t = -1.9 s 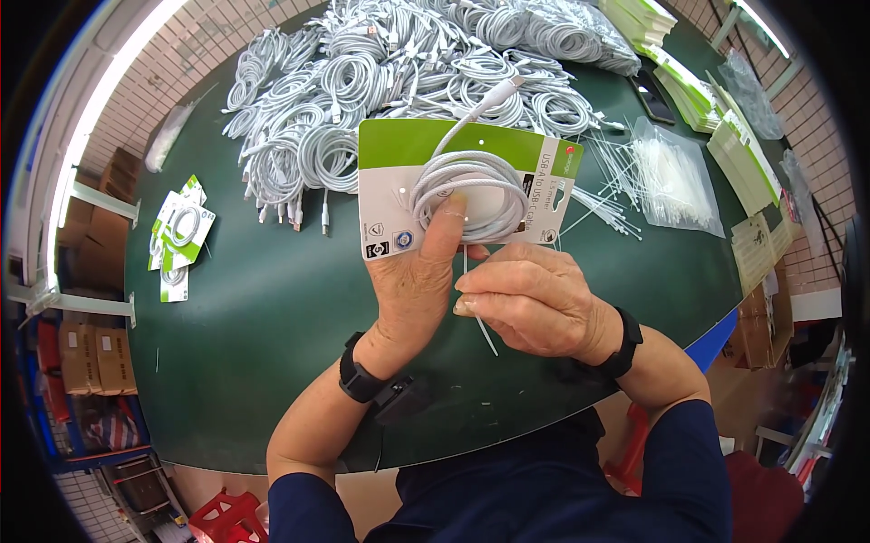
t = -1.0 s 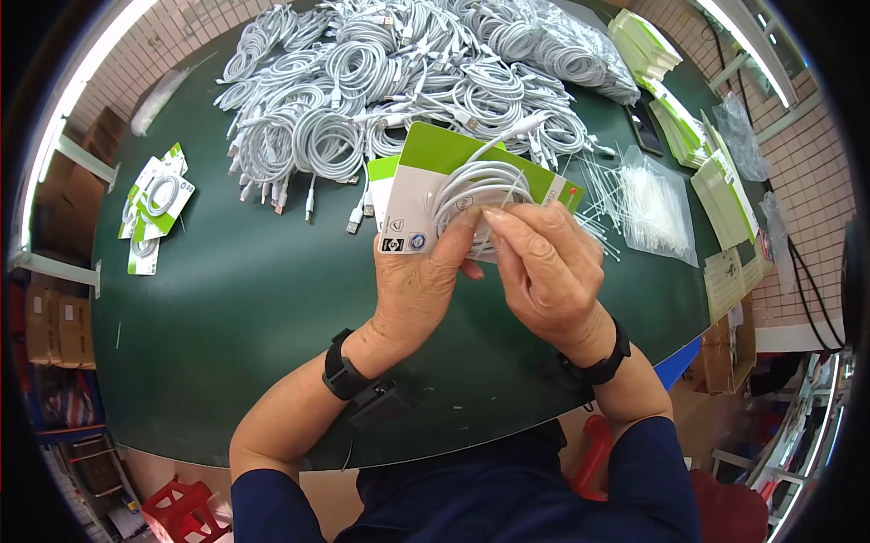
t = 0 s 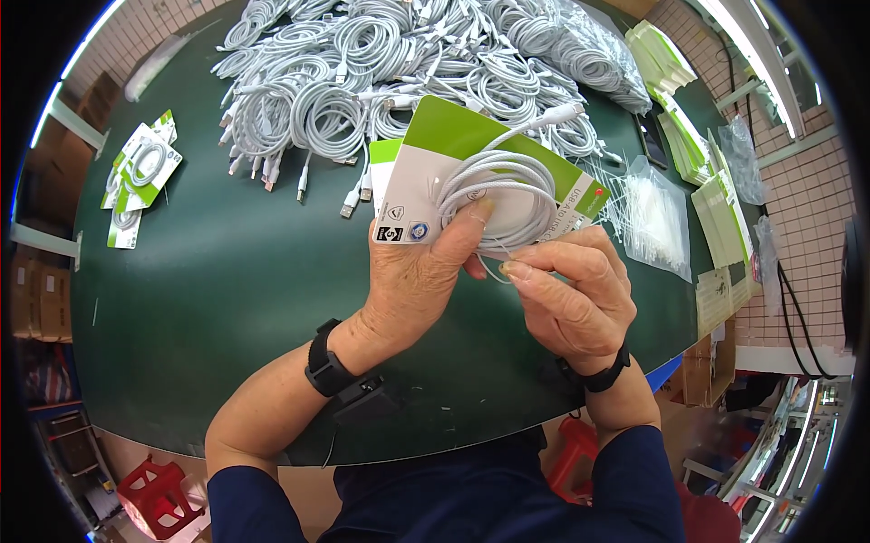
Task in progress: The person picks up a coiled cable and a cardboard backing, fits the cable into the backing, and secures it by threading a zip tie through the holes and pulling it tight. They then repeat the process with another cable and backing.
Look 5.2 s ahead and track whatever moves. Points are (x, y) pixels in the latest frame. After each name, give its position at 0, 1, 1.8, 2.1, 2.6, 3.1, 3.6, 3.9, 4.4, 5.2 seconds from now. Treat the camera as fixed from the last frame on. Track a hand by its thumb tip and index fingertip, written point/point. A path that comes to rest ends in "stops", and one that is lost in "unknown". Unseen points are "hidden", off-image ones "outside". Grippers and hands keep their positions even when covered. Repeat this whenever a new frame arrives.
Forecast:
green and white cardboard backing: (483, 182) (484, 183) (488, 187) (488, 180) (489, 183) (492, 197) (489, 200) (476, 187) (528, 259) (522, 242)
coiled white USB cable: (498, 201) (496, 200) (500, 205) (502, 202) (503, 205) (502, 210) (485, 202) (466, 195) (531, 273) (522, 252)
white zip tie: (495, 276) (486, 279) (492, 278) (496, 282) (494, 286) (488, 280) (476, 271) (453, 247) (498, 301) (504, 251)
left hand: (488, 205)/(479, 179) (487, 207)/(476, 180) (492, 217)/(485, 188) (492, 213)/(482, 180) (493, 214)/(483, 184) (491, 223)/(489, 207) (476, 216)/(473, 193) (466, 199)/(460, 174) (510, 278)/(517, 236) (518, 264)/(513, 227)
right hand: (512, 268)/(510, 270) (505, 265)/(502, 268) (507, 254)/(509, 248) (514, 264)/(519, 263) (509, 263)/(512, 265) (502, 261)/(497, 258) (495, 253)/(490, 244) (612, 194)/(619, 186) (540, 248)/(493, 227) (525, 251)/(515, 220)

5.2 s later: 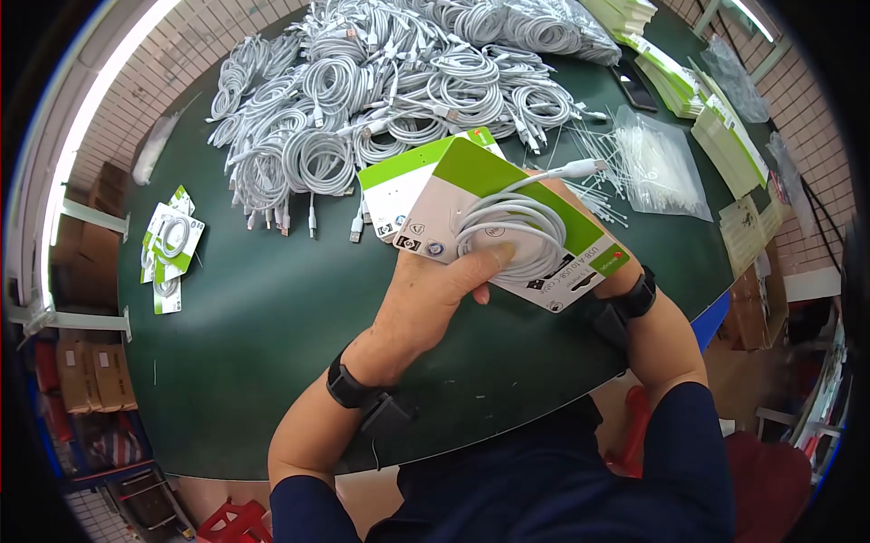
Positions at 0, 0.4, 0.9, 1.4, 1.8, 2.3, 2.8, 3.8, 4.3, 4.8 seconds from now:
green and white cardboard backing: (508, 227) (503, 250) (487, 216) (461, 260) (461, 268) (456, 262) (458, 268) (460, 264) (462, 266) (474, 270)
coiled white USB cable: (511, 236) (508, 267) (472, 229) (458, 266) (449, 283) (452, 275) (457, 279) (454, 280) (456, 281) (467, 285)
white zip tie: (500, 239) (499, 217) hidden hidden hidden (449, 237) (450, 242) (451, 241) (457, 242) (468, 247)
left hand: (507, 249)/(499, 215) (497, 267)/(496, 242) (463, 238)/(458, 208) (419, 263)/(368, 200) (426, 285)/(438, 232) (426, 279)/(436, 254) (428, 279)/(437, 265) (421, 281)/(435, 266) (429, 280)/(439, 268) (440, 285)/(449, 273)
right hand: (510, 235)/(497, 208) (495, 205)/(501, 209) (523, 199)/(514, 185) (500, 232)/(486, 212) (483, 254)/(472, 232) (478, 259)/(478, 243) (482, 261)/(485, 247) (560, 180)/(561, 163) (555, 185)/(557, 177) (557, 184)/(561, 172)

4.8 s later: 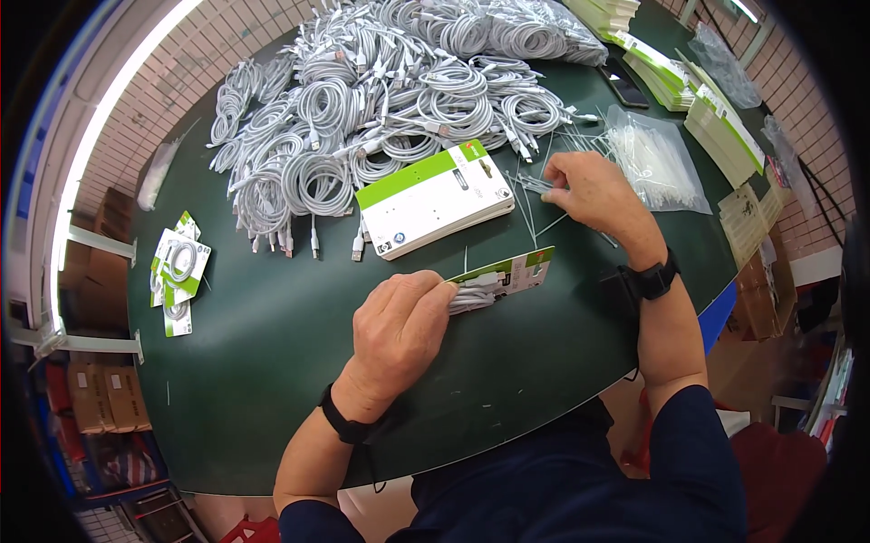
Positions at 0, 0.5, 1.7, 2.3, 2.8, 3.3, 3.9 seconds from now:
green and white cardboard backing: (472, 281) (474, 282) (494, 307) (485, 300) stops
coiled white USB cable: (466, 296) (468, 298) (489, 316) stops
white zip tie: (465, 259) (467, 259) (485, 278) hidden hidden hidden hidden
white zip tie: hidden hidden (519, 235) (478, 225) (471, 240) (469, 244) (479, 267)
left hand: (440, 298)/(447, 286) (439, 298)/(447, 286) (459, 315)/(469, 310) stops
right hand: (552, 190)/(555, 178) (557, 195)/(559, 188) (495, 188)/(490, 182) (475, 236)/(471, 236) (462, 252)/(475, 259) (465, 268)/(474, 267) (473, 268)/(472, 270)

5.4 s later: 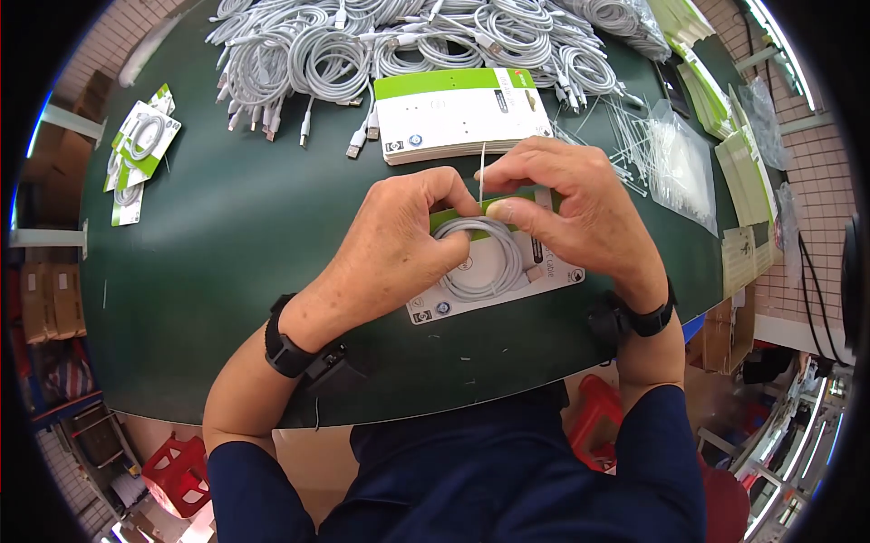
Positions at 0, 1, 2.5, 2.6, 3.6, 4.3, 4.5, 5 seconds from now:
white zip tie: (481, 179) (478, 185) (485, 243) (485, 242) (500, 225) stops
left hand: (451, 239)/(460, 224) (457, 237)/(461, 219) (458, 225)/(479, 206) (457, 224)/(478, 206) (455, 236)/(481, 216) stops
right hand: (508, 198)/(495, 178) (482, 187)/(491, 182) (512, 238)/(491, 221) (511, 237)/(492, 221) (499, 240)/(539, 240) (498, 243)/(539, 248) (499, 242)/(542, 244) (495, 240)/(531, 242)

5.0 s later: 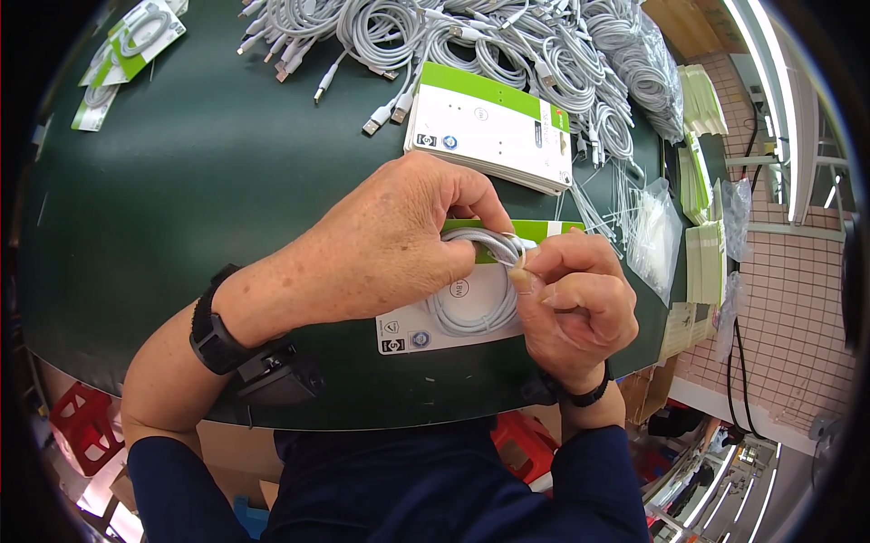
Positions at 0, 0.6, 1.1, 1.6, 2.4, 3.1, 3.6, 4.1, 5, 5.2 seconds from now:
green and white cardboard backing: (484, 281) (481, 275) (498, 290) (503, 278) (522, 316) (503, 294) (503, 318) (507, 314) (521, 295) (511, 299)
coiled white USB cable: (474, 281) (467, 274) (474, 289) (473, 282) (483, 313) (458, 294) (468, 313) (488, 317) hidden hidden
white zip tie: (519, 255) (499, 247) (497, 265) (474, 254) (482, 289) (456, 265) (492, 242) (481, 250) (492, 244) (478, 249)
left hand: (467, 253)/(492, 238) (460, 242)/(492, 230) (453, 252)/(497, 246) (445, 247)/(499, 234) (460, 284)/(515, 278) (434, 262)/(488, 246) (435, 290)/(509, 280) (466, 319)/(504, 296) (474, 314)/(511, 301) (464, 303)/(500, 298)
right hand: (504, 271)/(551, 287) (491, 267)/(511, 273) (587, 192)/(588, 177) (524, 294)/(492, 211) (503, 234)/(495, 227) (477, 310)/(471, 263) (504, 239)/(512, 239) (503, 241)/(509, 240) (515, 234)/(521, 233) (498, 239)/(503, 238)

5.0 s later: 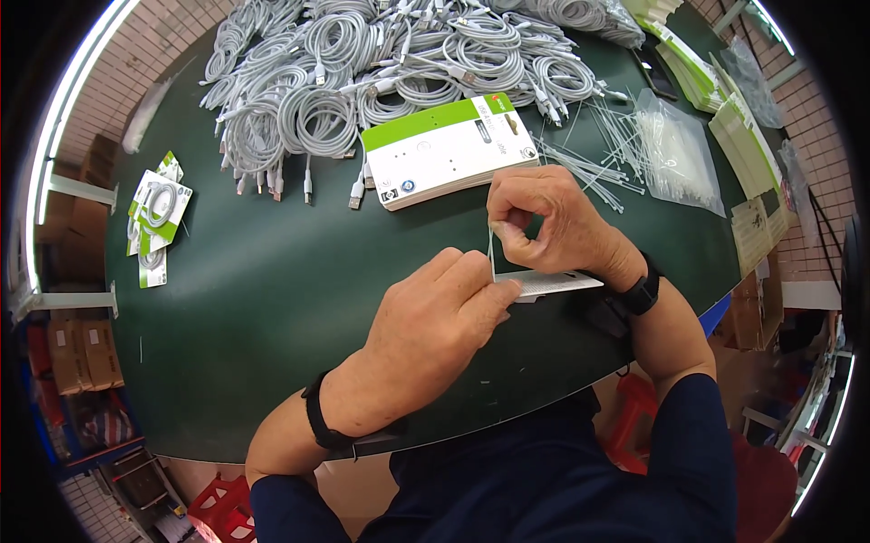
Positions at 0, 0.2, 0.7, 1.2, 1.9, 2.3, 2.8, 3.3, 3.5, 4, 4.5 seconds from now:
green and white cardboard backing: (523, 285) (520, 292) (443, 182) (451, 194) (474, 170) (489, 164) (501, 166) (497, 166) (496, 165) (533, 132) (469, 144)
coiled white USB cable: hidden hidden (427, 227) (444, 233) (483, 203) (494, 192) (498, 195) (489, 197) (489, 192) (517, 163) (456, 167)
white zip tie: (491, 250) (486, 258) (391, 202) (415, 201) hidden hidden hidden hidden hidden hidden hidden
left hand: (492, 317)/(509, 295) (481, 311)/(503, 295) (411, 213)/(400, 183) (417, 209)/(416, 194) (464, 259)/(482, 242) (494, 250)/(504, 230) (499, 248)/(510, 236) (508, 237)/(508, 213) (511, 234)/(511, 210) (465, 202)/(441, 160) (434, 186)/(395, 142)
right hand: (510, 231)/(510, 228) (502, 240)/(502, 238) (524, 156)/(517, 150) (476, 211)/(457, 182) (511, 167)/(498, 132) (517, 159)/(512, 125) (531, 158)/(523, 128) (526, 158)/(501, 143) (520, 158)/(501, 144) (560, 142)/(538, 120) (531, 153)/(521, 125)

